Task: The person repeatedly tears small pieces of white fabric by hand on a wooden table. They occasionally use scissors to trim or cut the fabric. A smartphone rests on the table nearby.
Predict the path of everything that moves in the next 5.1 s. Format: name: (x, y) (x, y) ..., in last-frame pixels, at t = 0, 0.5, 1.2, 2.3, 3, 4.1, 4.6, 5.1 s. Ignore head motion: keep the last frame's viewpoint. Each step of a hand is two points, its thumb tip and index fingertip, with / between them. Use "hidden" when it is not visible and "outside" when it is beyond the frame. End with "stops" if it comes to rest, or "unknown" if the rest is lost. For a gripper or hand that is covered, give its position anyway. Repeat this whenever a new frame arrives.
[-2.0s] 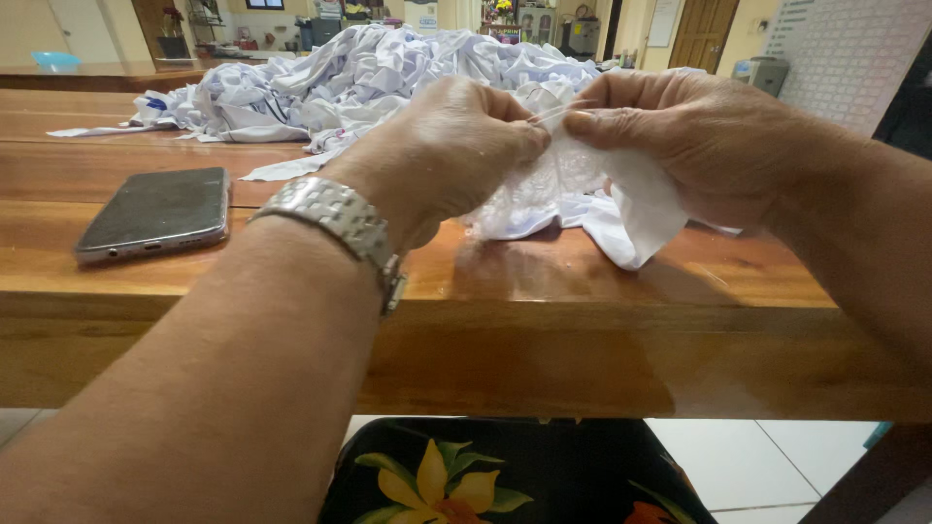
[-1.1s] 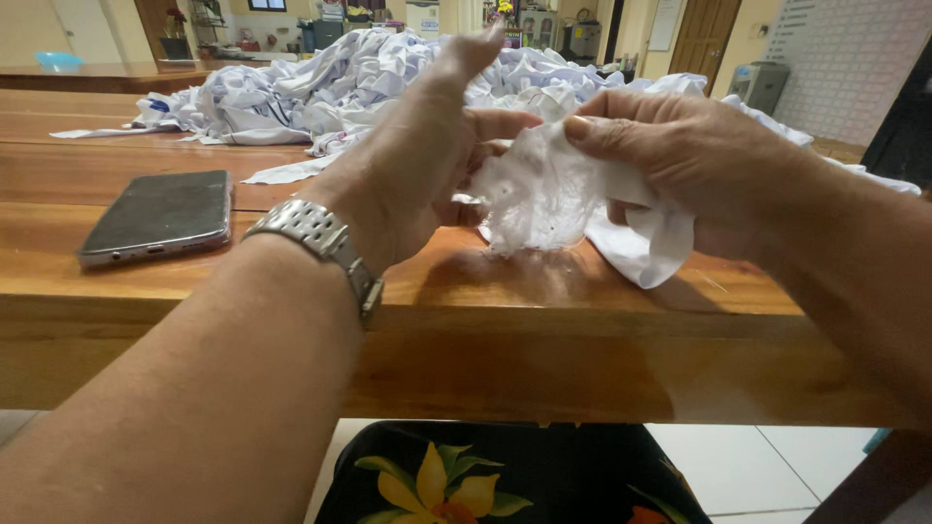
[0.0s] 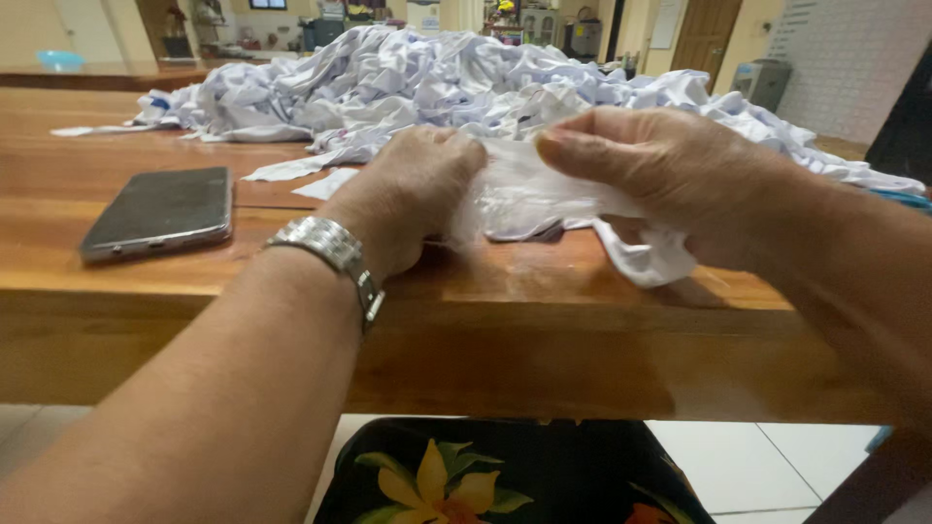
frayed white fabric strip: (550, 192) (557, 186) (570, 190) (566, 223) (577, 226) (568, 197) (597, 154) (584, 198)
left hand: (467, 162)/(480, 185) (514, 59)/(523, 116) (524, 124)/(541, 154) (520, 167)/(514, 181) (458, 149)/(442, 149) (508, 145)/(508, 164) (596, 98)/(592, 136) (555, 139)/(530, 154)
right hand: (560, 146)/(544, 178) (582, 128)/(561, 151) (590, 125)/(566, 145) (561, 169)/(555, 200) (603, 166)/(581, 183) (612, 131)/(588, 205) (609, 70)/(591, 127) (580, 128)/(565, 179)

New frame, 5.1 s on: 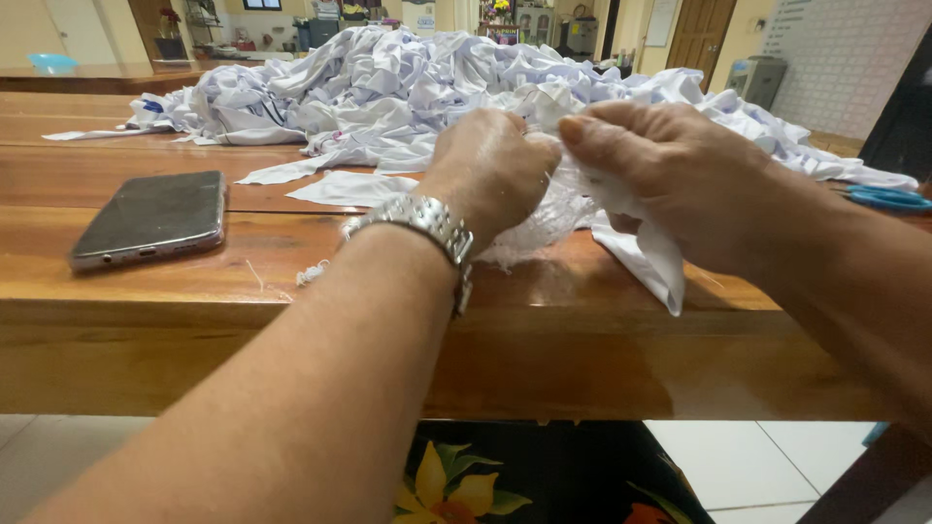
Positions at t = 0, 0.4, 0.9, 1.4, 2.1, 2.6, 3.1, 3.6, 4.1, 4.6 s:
frayed white fabric strip: (580, 201) (592, 170) (573, 165) (577, 165) (581, 162) (592, 178) (599, 177) (590, 200) (543, 194) (564, 217)
left hand: (550, 141)/(526, 156) (540, 106)/(557, 126) (542, 41)/(583, 108) (566, 122)/(566, 156) (546, 100)/(570, 133) (583, 97)/(572, 129) (581, 104)/(596, 147) (579, 128)/(564, 157) (536, 135)/(536, 156) (544, 148)/(535, 158)
right hand: (574, 131)/(560, 182) (638, 114)/(597, 144) (587, 105)/(561, 128) (593, 107)/(574, 141) (635, 105)/(602, 121) (609, 101)/(600, 149) (623, 90)/(633, 112) (614, 135)/(611, 169) (588, 125)/(561, 191) (560, 152)/(551, 186)

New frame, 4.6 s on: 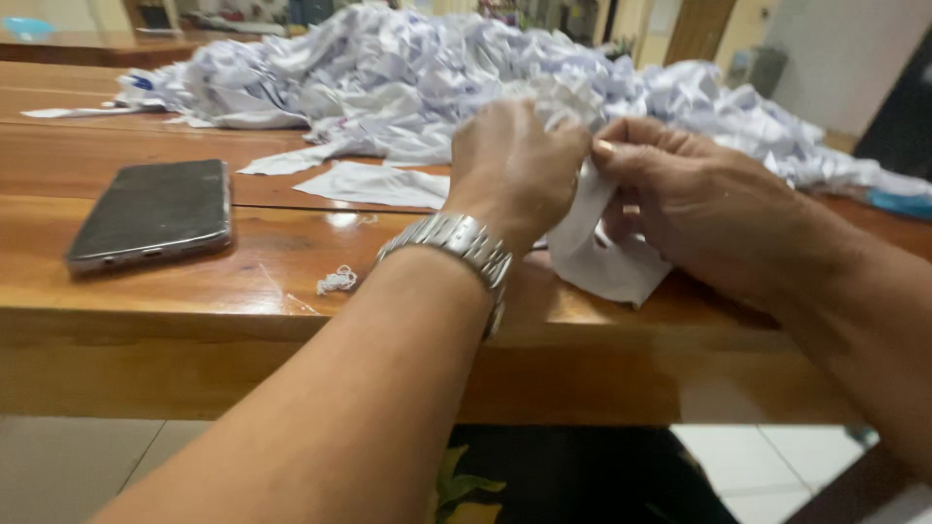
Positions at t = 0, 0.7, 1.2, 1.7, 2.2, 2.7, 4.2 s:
frayed white fabric strip: (587, 215) (564, 219) (599, 181) (596, 207) (597, 210) (599, 215) (582, 194)
left hand: (566, 141)/(554, 150) (543, 143)/(551, 156) (553, 122)/(563, 138) (571, 119)/(572, 153) (545, 125)/(556, 134) (589, 149)/(571, 161) outside/(484, 1)
right hand: (591, 148)/(578, 184) (588, 149)/(569, 181) (614, 107)/(590, 133) (601, 143)/(583, 171) (603, 156)/(575, 180) (609, 160)/(585, 182) (602, 165)/(569, 182)

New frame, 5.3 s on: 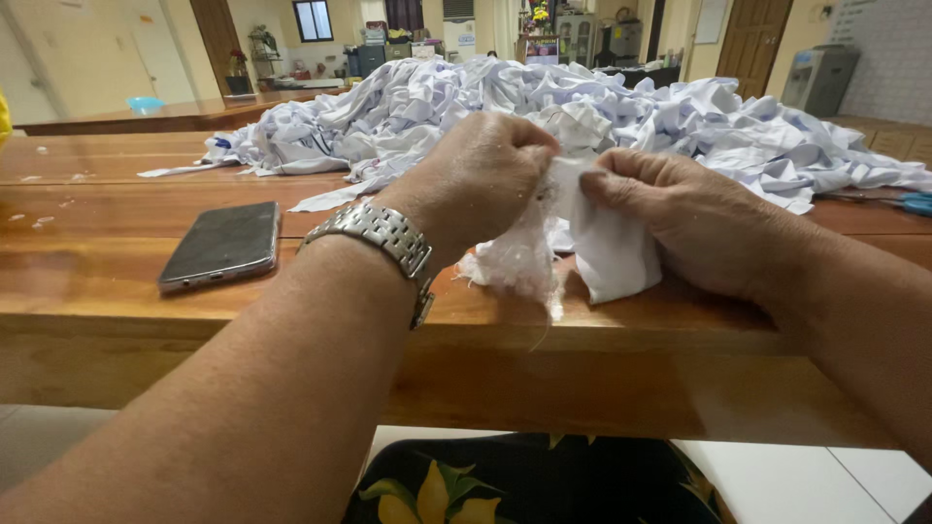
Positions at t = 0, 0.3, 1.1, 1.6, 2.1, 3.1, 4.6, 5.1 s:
frayed white fabric strip: (568, 221) (572, 236) (590, 242) (579, 225) (587, 162) (589, 224) (589, 228) (582, 239)
left hand: (555, 145)/(566, 164) (584, 156)/(563, 182) (523, 205)/(528, 217) (462, 106)/(477, 136) (514, 139)/(523, 149) (552, 162)/(566, 172) (545, 168)/(552, 216) (543, 188)/(555, 206)
right hand: (593, 174)/(573, 209) (588, 164)/(560, 198) (585, 184)/(575, 221) (605, 159)/(585, 186) (610, 133)/(576, 152) (582, 158)/(557, 175) (585, 169)/(561, 180) (572, 180)/(551, 194)

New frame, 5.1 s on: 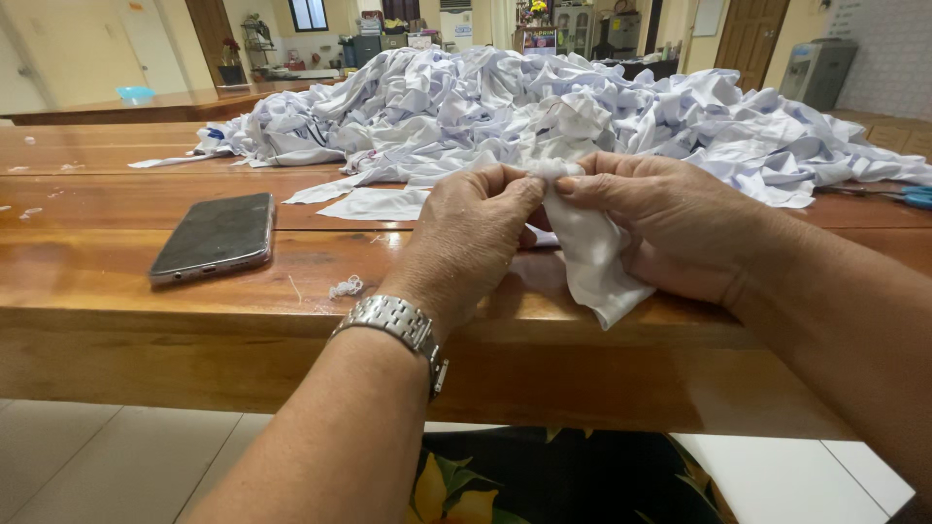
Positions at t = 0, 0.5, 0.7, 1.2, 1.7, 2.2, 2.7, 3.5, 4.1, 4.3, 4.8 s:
frayed white fabric strip: (582, 233) (580, 233) (580, 231) (577, 222) (573, 226) (569, 216) (573, 231) (569, 224) (575, 210) (555, 209) (570, 175)
left hand: (543, 180)/(556, 199) (541, 185)/(529, 199) (515, 178)/(512, 199) (549, 162)/(549, 193) (542, 177)/(540, 161) (509, 182)/(484, 157) (536, 178)/(520, 154) (523, 189)/(485, 151) (567, 182)/(505, 158) (523, 156)/(493, 139) (586, 132)/(609, 99)
right hand: (573, 172)/(552, 186) (561, 174)/(546, 195) (570, 167)/(544, 182) (583, 162)/(559, 171) (563, 192)/(542, 183) (577, 185)/(556, 171) (567, 180)/(551, 170) (570, 174)/(553, 161) (597, 166)/(594, 152) (606, 174)/(601, 171) (620, 47)/(554, 116)

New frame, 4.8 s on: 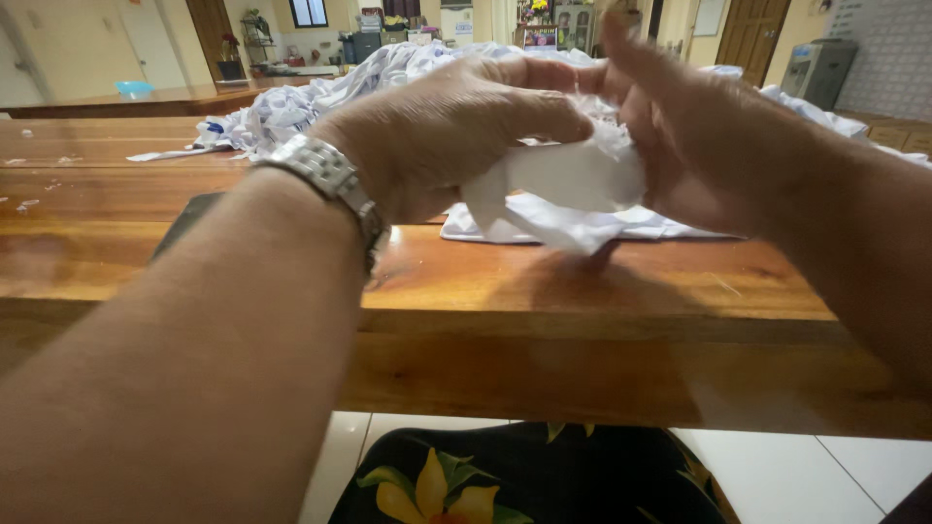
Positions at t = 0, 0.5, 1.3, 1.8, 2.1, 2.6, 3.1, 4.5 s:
frayed white fabric strip: (571, 167) (519, 121) (533, 178) (566, 186) (566, 172) (536, 200) (532, 213) (530, 216)
left hand: (588, 123)/(612, 90) (470, 70)/(490, 99) (523, 133)/(552, 146) (513, 129)/(534, 209) (522, 87)/(533, 152) (502, 117)/(512, 155) (492, 124)/(512, 147) (497, 131)/(503, 157)
right hand: (624, 37)/(555, 108) (634, 81)/(609, 117) (598, 146)/(550, 160) (587, 134)/(554, 150) (561, 105)/(535, 134) (564, 184)/(558, 212) (550, 167)/(507, 179) (576, 179)/(547, 202)

